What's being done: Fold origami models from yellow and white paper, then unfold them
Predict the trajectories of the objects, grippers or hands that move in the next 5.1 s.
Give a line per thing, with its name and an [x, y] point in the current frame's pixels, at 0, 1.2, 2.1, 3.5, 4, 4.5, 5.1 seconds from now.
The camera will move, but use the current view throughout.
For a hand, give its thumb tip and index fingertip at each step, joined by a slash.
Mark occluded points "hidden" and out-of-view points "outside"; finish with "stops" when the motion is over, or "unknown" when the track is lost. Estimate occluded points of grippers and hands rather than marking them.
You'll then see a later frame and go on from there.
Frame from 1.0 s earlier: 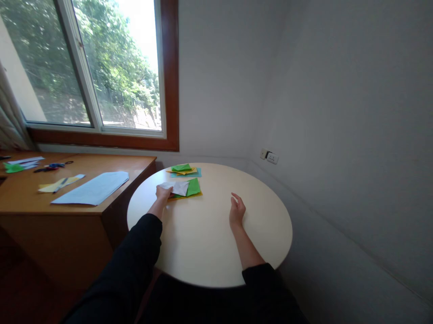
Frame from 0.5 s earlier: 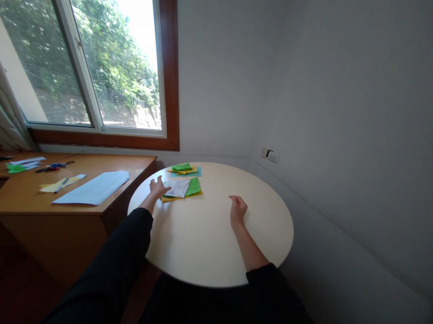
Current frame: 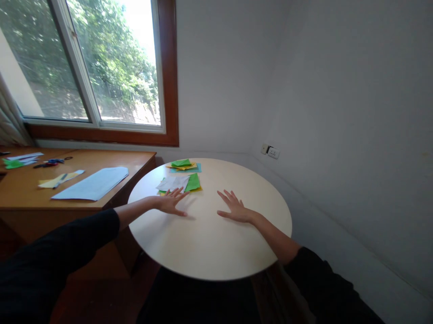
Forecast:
yellow paper sheet: [185, 192] [185, 192] [185, 192] [185, 192] [185, 192] [187, 183] [209, 196]
left hand: [186, 216]/[189, 191] [183, 248]/[194, 211] [185, 246]/[196, 210] [187, 197]/[186, 185] [182, 189]/[182, 184] [176, 182]/[178, 181] [179, 186]/[180, 187]
right hand: [218, 214]/[219, 193] [218, 245]/[211, 210] [219, 245]/[211, 210] [201, 189]/[197, 185] [196, 180]/[193, 182] [195, 196]/[193, 191] [232, 204]/[228, 201]

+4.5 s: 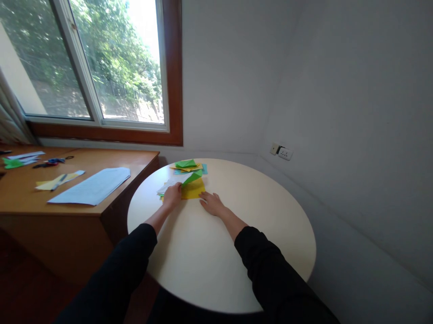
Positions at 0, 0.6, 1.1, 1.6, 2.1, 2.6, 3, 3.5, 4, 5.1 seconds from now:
yellow paper sheet: [193, 189] [218, 204] [229, 208] [233, 212] [237, 209] [225, 204] [218, 198] [228, 195] [226, 202] [229, 209]
stack of white and green papers: [180, 183] [182, 185] [185, 188] [184, 192] stops
left hand: [180, 186]/[182, 185] [184, 190]/[184, 191] [185, 201]/[190, 195] [197, 217]/[208, 205] [209, 211]/[212, 212] [199, 189]/[201, 192] [202, 181]/[201, 184] [211, 174]/[207, 177] [213, 192]/[211, 193] [213, 204]/[209, 206]
right hand: [202, 201]/[198, 195] [243, 212]/[238, 208] [237, 222]/[232, 204] [236, 227]/[229, 214] [246, 221]/[232, 215] [241, 209]/[239, 201] [253, 189]/[235, 186] [232, 199]/[225, 196] [231, 205]/[225, 200] [238, 205]/[238, 205]

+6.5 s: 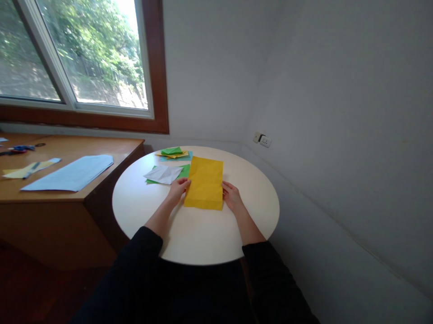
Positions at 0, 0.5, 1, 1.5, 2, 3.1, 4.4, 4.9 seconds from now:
yellow paper sheet: [204, 184] [205, 184] [206, 184] [205, 184] [202, 193] [204, 191] [208, 187] [212, 174]
left hand: [193, 181]/[191, 181] [192, 181]/[191, 182] [191, 184]/[192, 182] [191, 184]/[192, 181] [191, 183]/[191, 181] [196, 183]/[197, 181] [194, 179]/[192, 174] [205, 181]/[207, 183]

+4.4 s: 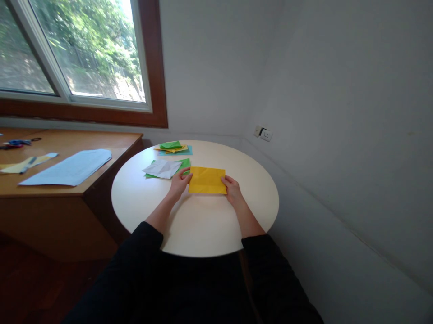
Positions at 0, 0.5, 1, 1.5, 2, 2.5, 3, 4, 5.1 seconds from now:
yellow paper sheet: [207, 181] [212, 168] [205, 184] [205, 189] [202, 179] [205, 178] [204, 177] [207, 179] [208, 182]
left hand: [193, 173]/[192, 169] [204, 175]/[207, 177] [200, 176]/[200, 178] [200, 180]/[201, 179] [186, 167]/[198, 171] [198, 171]/[187, 163] [201, 181]/[202, 173] [204, 184]/[204, 173] [202, 182]/[204, 182]
right hand: [221, 178]/[221, 176] [224, 177]/[225, 174] [221, 177]/[221, 174] [217, 181]/[219, 171] [217, 182]/[218, 174] [217, 182]/[218, 175] [216, 182]/[217, 176] [210, 187]/[211, 175] [213, 183]/[214, 181]

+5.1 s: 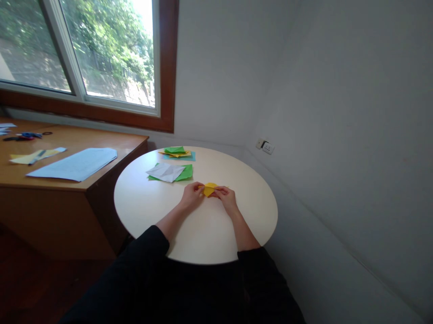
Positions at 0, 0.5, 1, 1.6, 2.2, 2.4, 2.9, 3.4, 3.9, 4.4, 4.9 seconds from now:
left hand: [203, 188]/[205, 188] [201, 186]/[202, 187] [200, 184]/[201, 186] [201, 183]/[201, 183] [197, 187]/[196, 173] [197, 187]/[196, 172] [202, 194]/[203, 176] [207, 188]/[204, 179] [207, 193]/[203, 177] [205, 191]/[199, 171] [207, 189]/[196, 170]
right hand: [214, 190]/[215, 189] [215, 189]/[218, 189] [216, 187]/[218, 188] [214, 189]/[216, 189] [208, 197]/[208, 190] [210, 196]/[211, 190] [211, 193]/[212, 188] [212, 192]/[214, 189] [212, 192]/[214, 189] [216, 189]/[221, 182] [215, 190]/[216, 186]

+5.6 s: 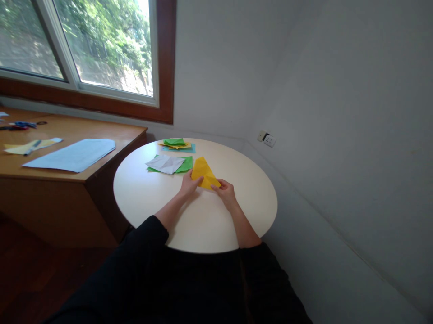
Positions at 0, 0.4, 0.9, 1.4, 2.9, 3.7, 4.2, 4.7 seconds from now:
left hand: [204, 177]/[201, 171] [205, 177]/[202, 173] [209, 182]/[208, 177] [205, 179]/[204, 177] [196, 178]/[199, 176] stops
right hand: [211, 185]/[212, 180] [212, 185]/[212, 182] [217, 182]/[218, 179] [215, 183]/[216, 183] [220, 184]/[218, 183] [218, 185]/[217, 179] [220, 182]/[220, 179] [221, 179]/[221, 178]

